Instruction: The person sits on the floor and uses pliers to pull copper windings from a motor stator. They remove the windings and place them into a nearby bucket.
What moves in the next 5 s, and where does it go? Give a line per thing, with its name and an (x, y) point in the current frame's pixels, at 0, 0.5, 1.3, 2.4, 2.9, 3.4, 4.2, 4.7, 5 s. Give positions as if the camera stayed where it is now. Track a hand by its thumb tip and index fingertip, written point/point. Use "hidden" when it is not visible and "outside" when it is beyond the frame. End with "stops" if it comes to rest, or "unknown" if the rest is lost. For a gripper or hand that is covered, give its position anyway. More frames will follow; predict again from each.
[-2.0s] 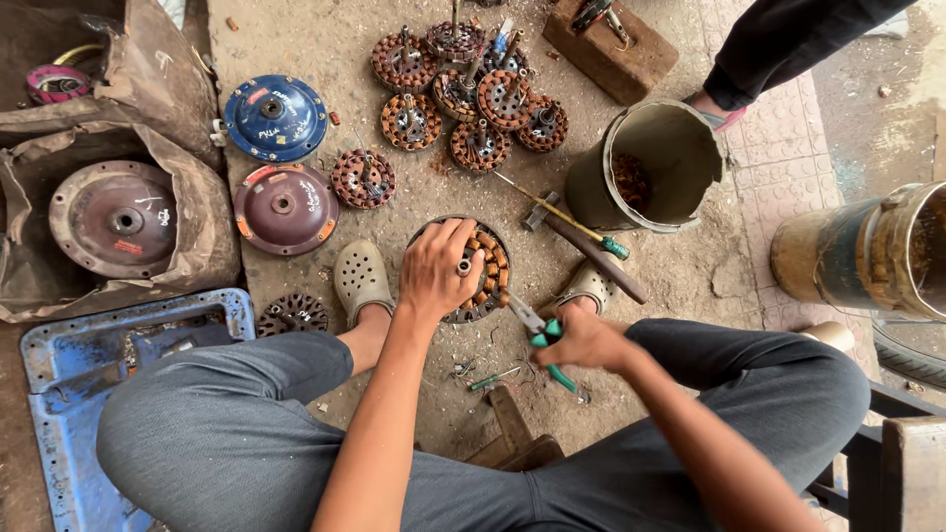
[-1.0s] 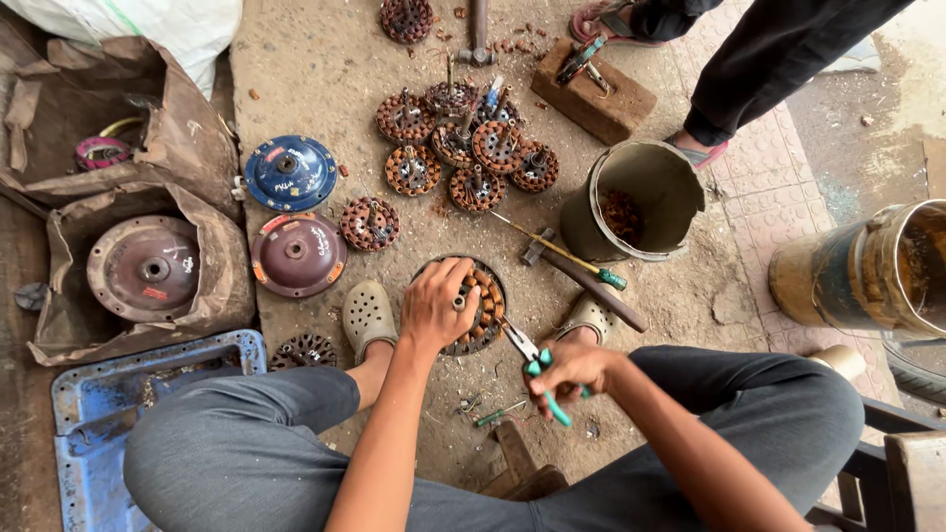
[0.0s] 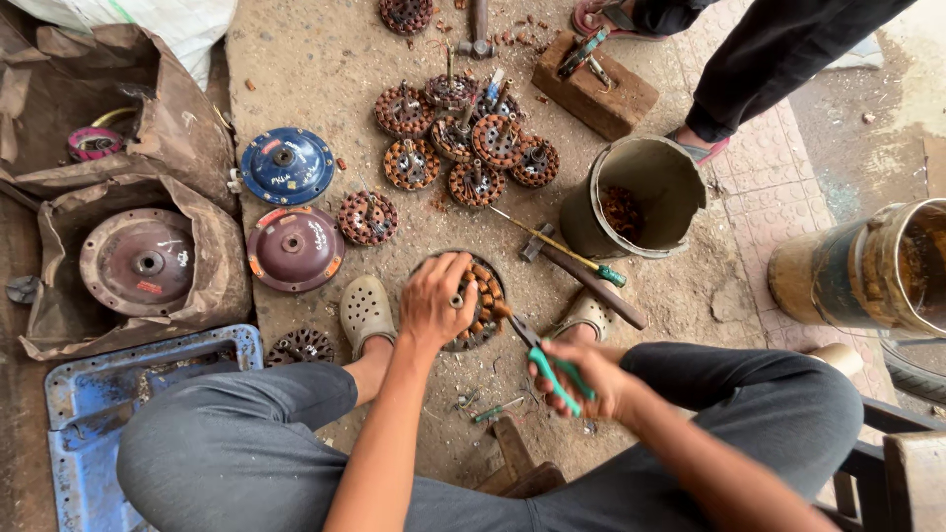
green-handled pliers: (541, 353) (543, 350) (534, 325) (532, 332) (531, 377) (542, 358) (617, 399) (690, 213) (592, 304)
left hand: (472, 282)/(466, 255) (474, 281)/(466, 256) (476, 282)/(467, 257) (475, 281)/(469, 256) (471, 279)/(468, 254) (491, 286)/(471, 259) (474, 273)/(468, 250) stops
right hand: (537, 344)/(527, 371) (552, 377)/(538, 331) (551, 349)/(538, 300) (562, 345)/(531, 301) (534, 366)/(505, 365) (532, 373)/(543, 347) (589, 423)/(585, 401) (661, 247)/(689, 218) (590, 331)/(611, 302)

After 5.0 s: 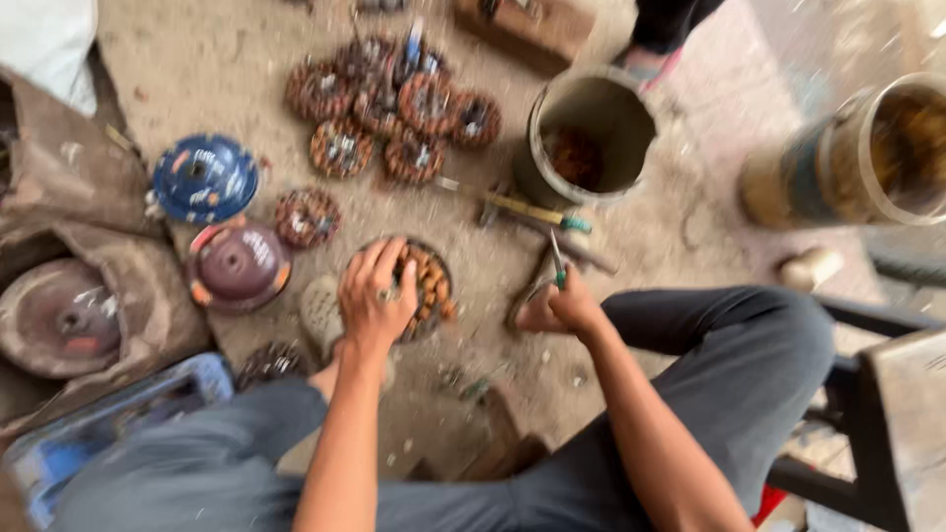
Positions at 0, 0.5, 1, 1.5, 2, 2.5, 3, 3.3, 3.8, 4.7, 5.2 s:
green-handled pliers: (559, 267) (496, 339) (487, 305) (477, 362) (509, 383) (639, 210) (527, 292) (467, 330) (448, 314) (543, 277) (581, 297)
motor stator with copper windings and shaft: (406, 288) (410, 290) (406, 291) (406, 293) (403, 281) (402, 280) (392, 272) (381, 265) (381, 266) (378, 265) (359, 262)
clump of copper wire: (448, 309) (448, 309) (437, 313) (441, 319) (486, 339) (655, 162) hidden hidden hidden hidden hidden
left hand: (410, 267)/(400, 244) (410, 261)/(401, 238) (409, 261)/(398, 238) (408, 264)/(402, 241) (404, 250)/(402, 231) (404, 251)/(399, 229) (395, 240)/(395, 225) (387, 234)/(394, 224) (385, 234)/(391, 222) (378, 231)/(387, 220) (343, 214)/(369, 218)
right hand: (561, 296)/(578, 262) (509, 370)/(491, 306) (512, 332)/(471, 280) (477, 350)/(455, 353) (487, 380)/(482, 381) (608, 236)/(622, 223) (526, 320)/(521, 285) (457, 355)/(452, 307) (439, 333)/(442, 288) (536, 295)/(539, 288) (570, 302)/(556, 288)

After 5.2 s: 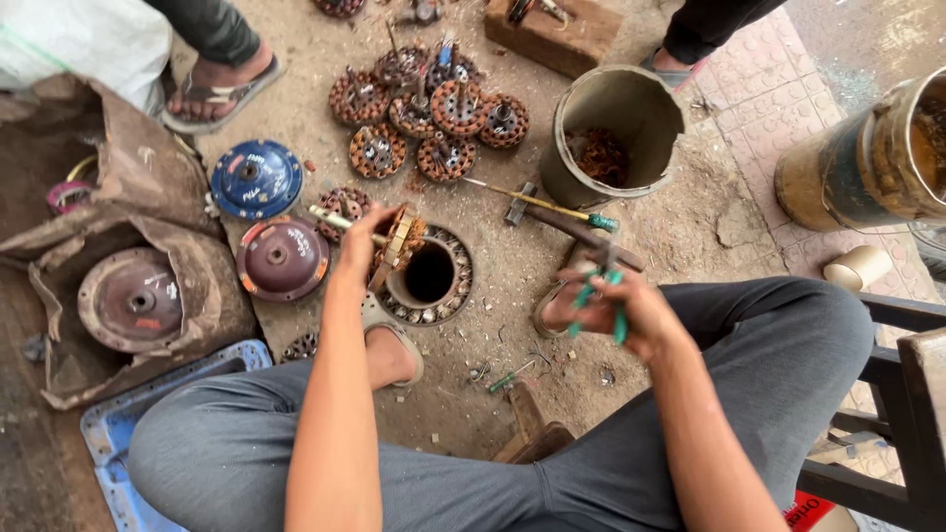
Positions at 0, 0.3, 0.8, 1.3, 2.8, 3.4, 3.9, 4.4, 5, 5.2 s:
green-handled pliers: (608, 276) (573, 310) (706, 137) (707, 95) (705, 160) (689, 132) (698, 150) (708, 118) (672, 147) (685, 148)
motor stator with copper windings and shaft: (393, 247) (393, 208) (549, 144) (573, 123) (568, 100) (573, 126) (541, 108) (588, 118) (563, 101) (563, 108)
left hand: (377, 201)/(402, 206) (364, 154)/(414, 162) (550, 95)/(582, 104) (577, 75)/(608, 93) (574, 58)/(602, 82) (572, 91)/(578, 116) (522, 67)/(547, 94) (589, 91)/(589, 112) (565, 65)/(573, 93) (569, 73)/(581, 101)
right hand: (596, 281)/(583, 268) (573, 307)/(553, 288) (723, 198)/(709, 109) (718, 143)/(707, 51) (702, 191)/(693, 120) (689, 154)/(683, 90) (690, 184)/(688, 114) (704, 149)/(708, 68) (670, 177)/(682, 116) (681, 193)/(701, 120)

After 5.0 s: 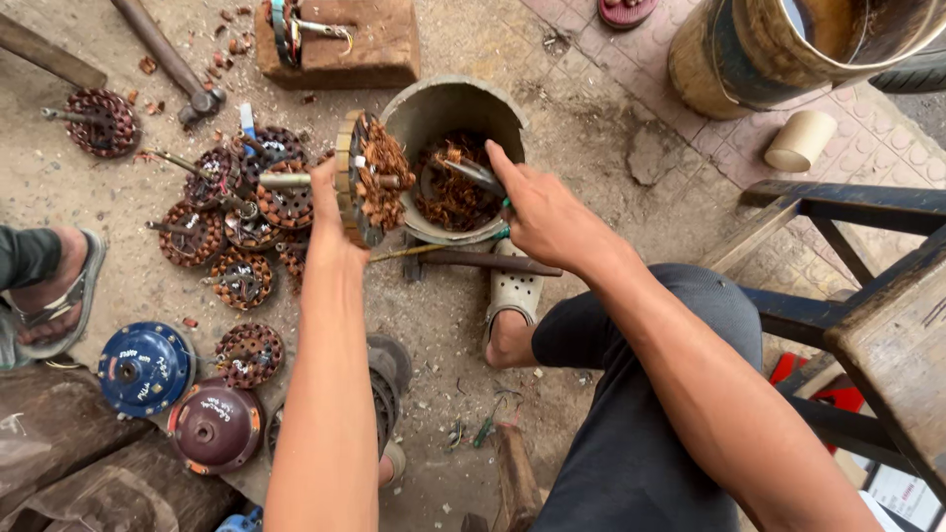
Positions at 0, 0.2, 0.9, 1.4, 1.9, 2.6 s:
green-handled pliers: (494, 183) (511, 174) (492, 154) (465, 186) (519, 168) (478, 161)
motor stator with copper windings and shaft: (368, 179) (372, 188) (406, 183) (400, 173) (374, 182) (405, 184)
left hand: (341, 150)/(376, 159) (350, 156)/(389, 163) (383, 156)/(404, 178) (384, 152)/(400, 163) (363, 152)/(384, 160) (392, 155)/(417, 157)
right hand: (509, 216)/(487, 143) (534, 220)/(509, 137) (505, 175)/(461, 112) (484, 204)/(481, 188) (536, 203)/(509, 129) (492, 178)/(498, 166)

